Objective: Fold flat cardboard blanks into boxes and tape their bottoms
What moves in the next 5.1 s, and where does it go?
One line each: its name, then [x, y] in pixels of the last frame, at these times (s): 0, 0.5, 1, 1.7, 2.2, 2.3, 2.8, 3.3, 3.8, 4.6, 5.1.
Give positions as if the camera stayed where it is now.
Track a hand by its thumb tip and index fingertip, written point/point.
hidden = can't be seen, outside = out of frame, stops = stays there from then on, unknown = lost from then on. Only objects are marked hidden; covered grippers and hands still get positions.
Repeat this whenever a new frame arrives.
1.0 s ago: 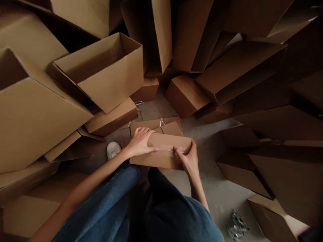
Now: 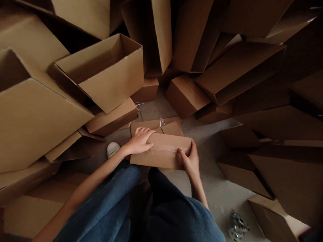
left hand: [152, 143]/[157, 135] [153, 143]/[156, 135] [154, 143]/[156, 135] [157, 144]/[155, 135] [156, 144]/[155, 134] [153, 145]/[156, 135] [152, 147]/[157, 135] [159, 150]/[155, 135] [155, 149]/[157, 132] [164, 149]/[164, 134] [161, 149]/[165, 134]
right hand: [180, 148]/[190, 139] [180, 147]/[191, 139] [180, 147]/[190, 138] [180, 147]/[190, 139] [180, 147]/[190, 139] [180, 147]/[191, 139] [181, 147]/[191, 139] [180, 147]/[190, 139] [181, 148]/[191, 139] [174, 149]/[190, 137] [170, 150]/[191, 137]

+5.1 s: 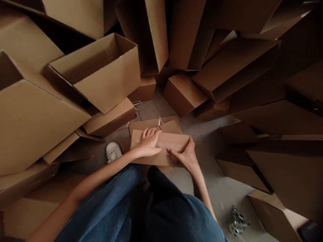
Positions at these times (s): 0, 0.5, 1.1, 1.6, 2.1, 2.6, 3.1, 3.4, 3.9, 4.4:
left hand: [159, 148]/[163, 132] [158, 147]/[163, 133] [155, 147]/[162, 132] [153, 147]/[164, 129] [148, 146]/[150, 120] [135, 145]/[134, 120] [137, 143]/[129, 148] [142, 147]/[131, 150] [142, 141]/[131, 149] [144, 141]/[141, 134]

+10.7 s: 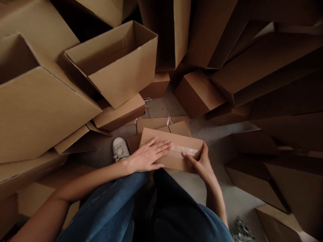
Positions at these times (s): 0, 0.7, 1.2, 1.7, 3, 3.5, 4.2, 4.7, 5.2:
left hand: [163, 165]/[173, 147] [164, 168]/[175, 150] [169, 170]/[173, 152] [168, 159]/[171, 151] [169, 154]/[171, 149] stops
right hand: [184, 151]/[200, 140] [183, 147]/[200, 140] [188, 148]/[199, 140] [188, 148]/[199, 140] [188, 147]/[199, 139] [188, 148]/[199, 139] [192, 149]/[199, 139] [191, 148]/[199, 139] [203, 152]/[196, 143]

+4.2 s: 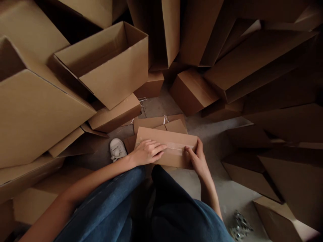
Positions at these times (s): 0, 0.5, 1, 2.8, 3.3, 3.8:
long brown cardboard box with taped bottom: [166, 148] [166, 148] [166, 149] [168, 159] [153, 147] hidden
left hand: [163, 151]/[167, 147] [163, 151]/[167, 147] [163, 151]/[166, 148] [114, 141]/[135, 149] outside/[81, 147] unknown
right hand: [187, 146]/[194, 136] [186, 145]/[194, 136] [198, 148]/[192, 140] [223, 187]/[195, 164] outside/[260, 159] unknown

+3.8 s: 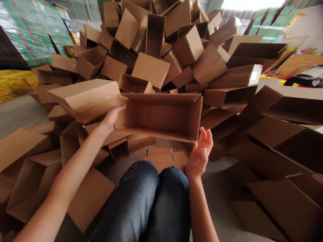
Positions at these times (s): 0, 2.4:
right hand: [198, 147]/[206, 130] [203, 159]/[201, 160]

